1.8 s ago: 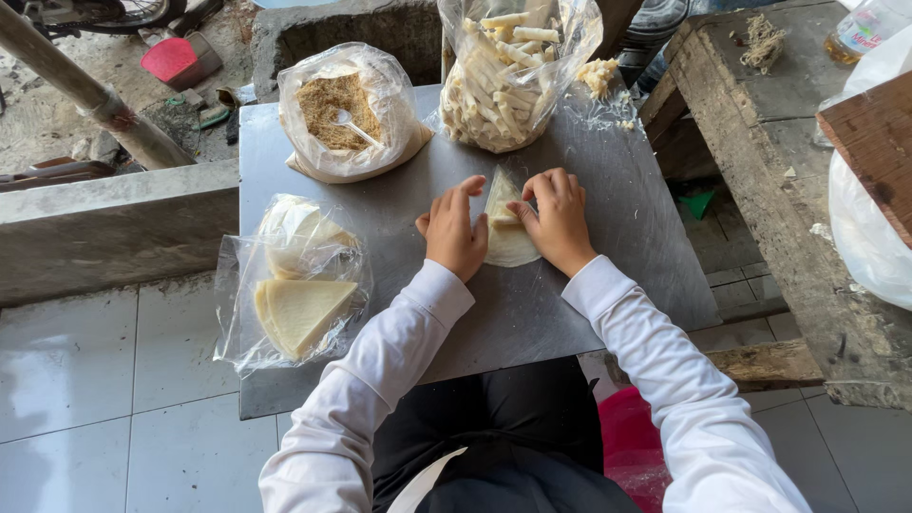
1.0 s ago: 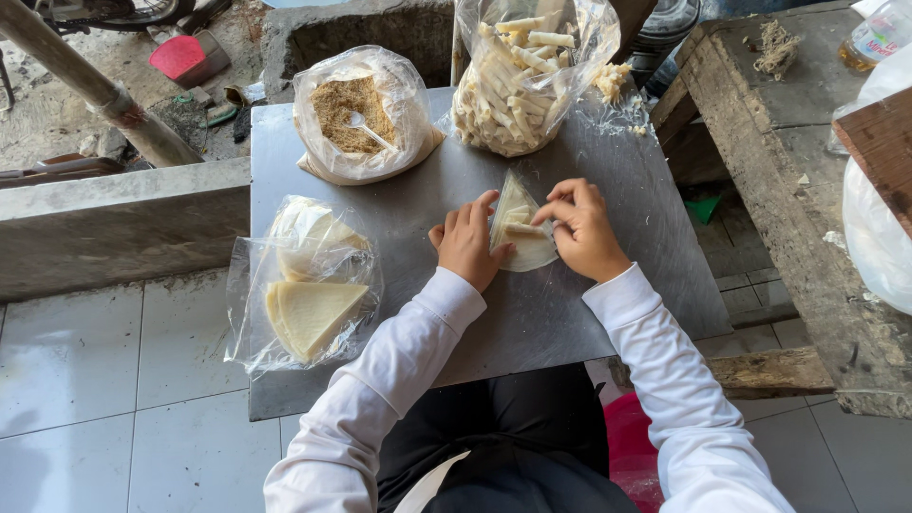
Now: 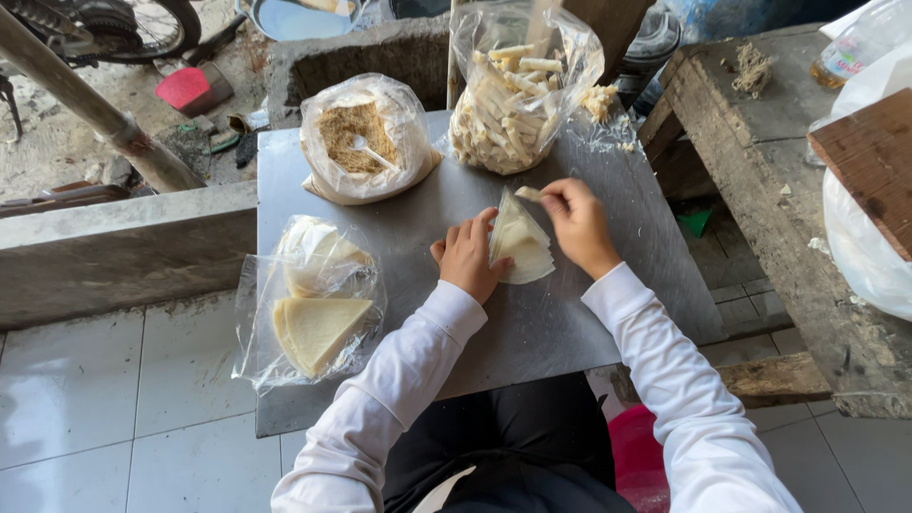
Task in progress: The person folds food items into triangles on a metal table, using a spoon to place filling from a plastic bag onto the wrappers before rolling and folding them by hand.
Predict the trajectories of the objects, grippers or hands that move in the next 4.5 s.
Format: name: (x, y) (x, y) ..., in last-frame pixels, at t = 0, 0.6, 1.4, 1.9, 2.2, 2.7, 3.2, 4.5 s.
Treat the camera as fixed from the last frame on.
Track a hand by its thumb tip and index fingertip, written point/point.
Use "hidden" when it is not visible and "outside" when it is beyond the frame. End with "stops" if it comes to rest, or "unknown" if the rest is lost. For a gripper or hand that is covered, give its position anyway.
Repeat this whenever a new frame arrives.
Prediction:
small white plastic spoon: (373, 152) (373, 152) (380, 146) (370, 128) (362, 125) (382, 121) (398, 118) (541, 252)
left hand: (511, 265)/(494, 213) (512, 260)/(500, 227) (506, 280)/(496, 252) (499, 275)/(496, 252) (506, 281)/(493, 253) (502, 277)/(495, 253) (502, 276)/(489, 246) (507, 267)/(492, 230)
right hand: (542, 195)/(544, 191) (487, 44)/(496, 44) (394, 151)/(393, 144) (371, 129)/(373, 121) (356, 118)/(357, 111) (370, 90)/(380, 108) (420, 83)/(413, 104) (580, 226)/(567, 235)

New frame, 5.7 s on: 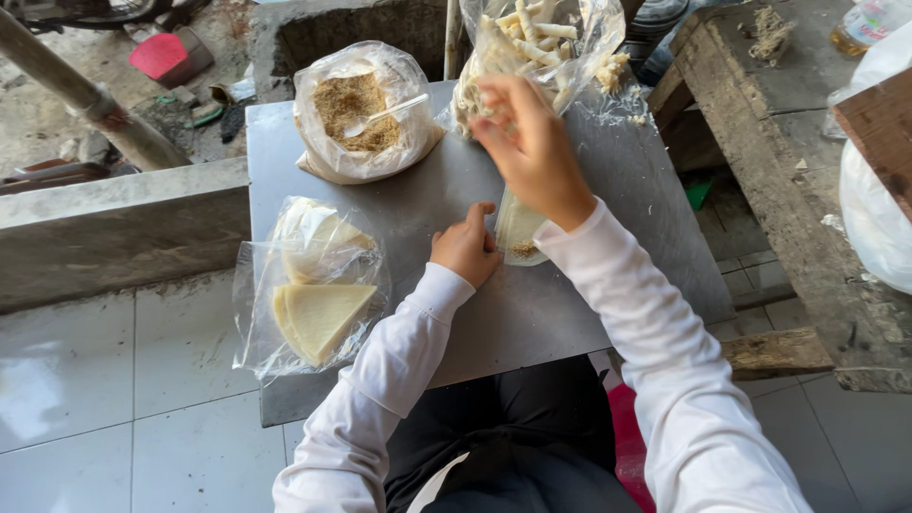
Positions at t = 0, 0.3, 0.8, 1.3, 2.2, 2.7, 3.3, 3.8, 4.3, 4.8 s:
thin pastry wrapper: (519, 228) (519, 228) (537, 221) (538, 219) (529, 220) (523, 216) (525, 206) stops
left hand: (498, 259)/(491, 209) (503, 257)/(494, 209) (530, 246)/(517, 206) (520, 243)/(515, 204) (519, 267)/(536, 219) (524, 244)/(532, 220) (518, 248)/(524, 218) (521, 237)/(513, 203) (519, 228)/(505, 209) (515, 223)/(515, 199)
right hand: (476, 122)/(482, 89) (571, 238)/(577, 225) (560, 246)/(564, 243) (565, 243)/(572, 244) (545, 254)/(535, 244) (544, 248)/(537, 240) (543, 239)/(543, 230) (536, 231)/(541, 223) (532, 225)/(539, 217) (535, 221)/(537, 215)

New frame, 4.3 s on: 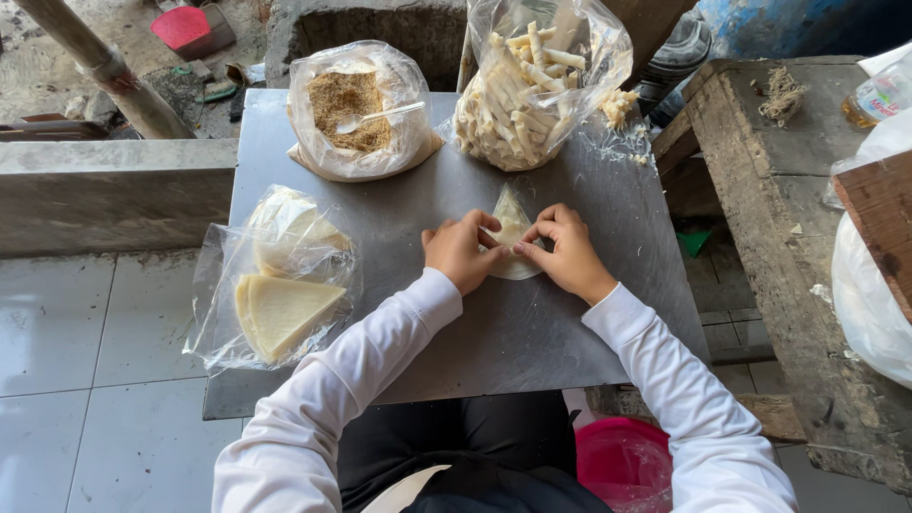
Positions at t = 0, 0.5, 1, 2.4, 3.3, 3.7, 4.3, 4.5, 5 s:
thin pastry wrapper: (512, 232) (510, 233) (511, 235) (508, 225) (516, 216) (600, 112) hidden hidden hidden
thin pastry wrapper: hidden hidden hidden (514, 250) (514, 250) (509, 235) (492, 240) (497, 225) (487, 225)
left hand: (504, 251)/(493, 230) (500, 245)/(503, 221) (498, 242)/(504, 223) (501, 241)/(476, 196) (493, 242)/(486, 202) (496, 232)/(481, 196) (461, 208)/(450, 189) (482, 225)/(445, 178) (470, 211)/(469, 211)
right hand: (518, 250)/(527, 242) (521, 246)/(524, 240) (522, 245)/(521, 237) (509, 200)/(516, 195) (525, 201)/(505, 205) (594, 128)/(590, 114) (485, 219)/(487, 210) (504, 208)/(497, 205) (499, 239)/(491, 229)

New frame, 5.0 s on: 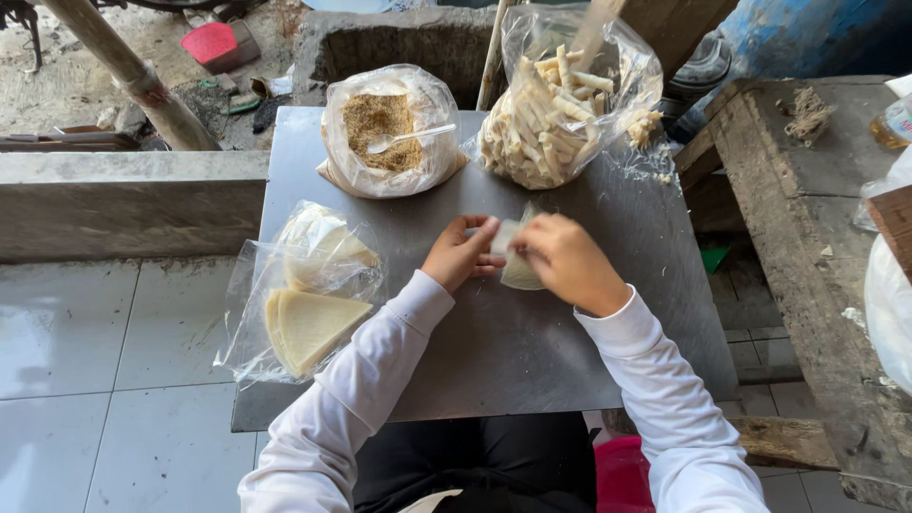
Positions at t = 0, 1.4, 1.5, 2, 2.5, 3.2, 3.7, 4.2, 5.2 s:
small white plastic spoon: (408, 137) (408, 137) (408, 137) (408, 137) (407, 139) (416, 126) (415, 126) (437, 126) (554, 282)
thin pastry wrapper: (510, 239) (534, 258) (538, 259) (515, 280) stops
left hand: (491, 225)/(488, 223) (519, 288)/(512, 236) (524, 291)/(520, 241) (512, 277)/(507, 234) (512, 285)/(504, 246) (513, 299)/(500, 261) (507, 290)/(501, 281) (511, 293)/(497, 260) (508, 295)/(505, 243)
right hand: (523, 254)/(514, 243) (553, 251)/(554, 246) (560, 247)/(560, 243) (548, 208)/(547, 201) (424, 145)/(440, 118) (409, 113)/(404, 114) (419, 105)/(412, 116) (469, 114)/(452, 118) (589, 275)/(574, 277)

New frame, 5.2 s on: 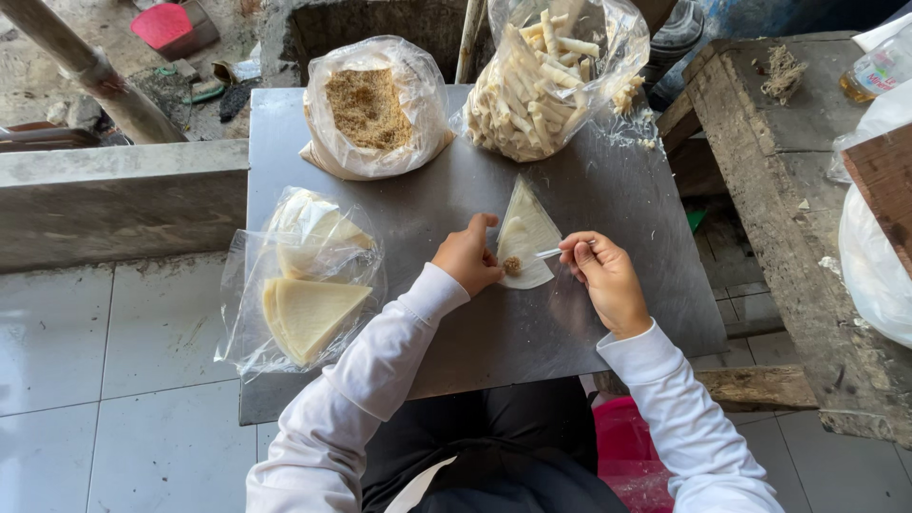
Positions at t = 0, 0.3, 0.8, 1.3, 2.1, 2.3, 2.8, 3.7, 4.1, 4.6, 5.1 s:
small white plastic spoon: (543, 255) (551, 260) (574, 231) (377, 116) stops
left hand: (499, 271)/(492, 220) (499, 269)/(492, 219) (497, 268)/(490, 221) (495, 269)/(493, 218) (512, 265)/(496, 211) (512, 265)/(495, 210) (511, 264)/(495, 210) (509, 260)/(520, 232) (516, 275)/(519, 242) (509, 287)/(517, 249) (510, 267)/(511, 239)
right hand: (578, 245)/(563, 248) (582, 260)/(570, 262) (615, 231)/(598, 227) (449, 137)/(461, 81) (542, 270)/(548, 270) (535, 262)/(539, 259) (524, 272)/(530, 254) (515, 279)/(517, 263) (519, 272)/(520, 266) (518, 284)/(526, 274) (516, 276)/(524, 264)

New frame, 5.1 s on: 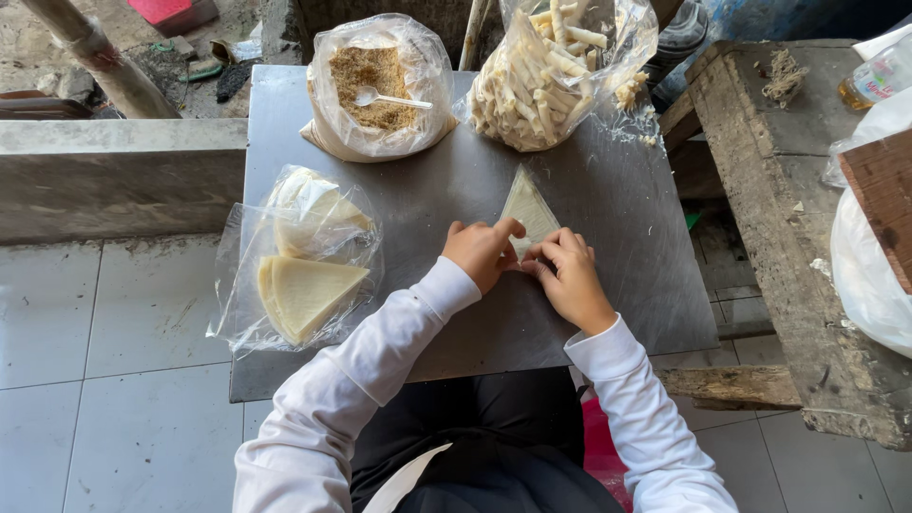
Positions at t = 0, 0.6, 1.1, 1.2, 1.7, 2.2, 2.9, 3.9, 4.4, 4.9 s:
left hand: (516, 263)/(519, 234) (518, 257)/(517, 227) (515, 251)/(518, 223) (515, 266)/(514, 233) (510, 254)/(513, 221) (511, 273)/(511, 241) (503, 245)/(514, 218) (519, 226)/(518, 194) (516, 225)/(512, 194) (518, 217)/(504, 190)
right hand: (522, 271)/(530, 261) (525, 264)/(531, 252) (525, 256)/(531, 250) (525, 262)/(531, 253) (524, 254)/(530, 248) (522, 270)/(529, 263) (527, 217)/(532, 213) (523, 229)/(525, 222) (533, 222)/(523, 223) (521, 227)/(524, 214)

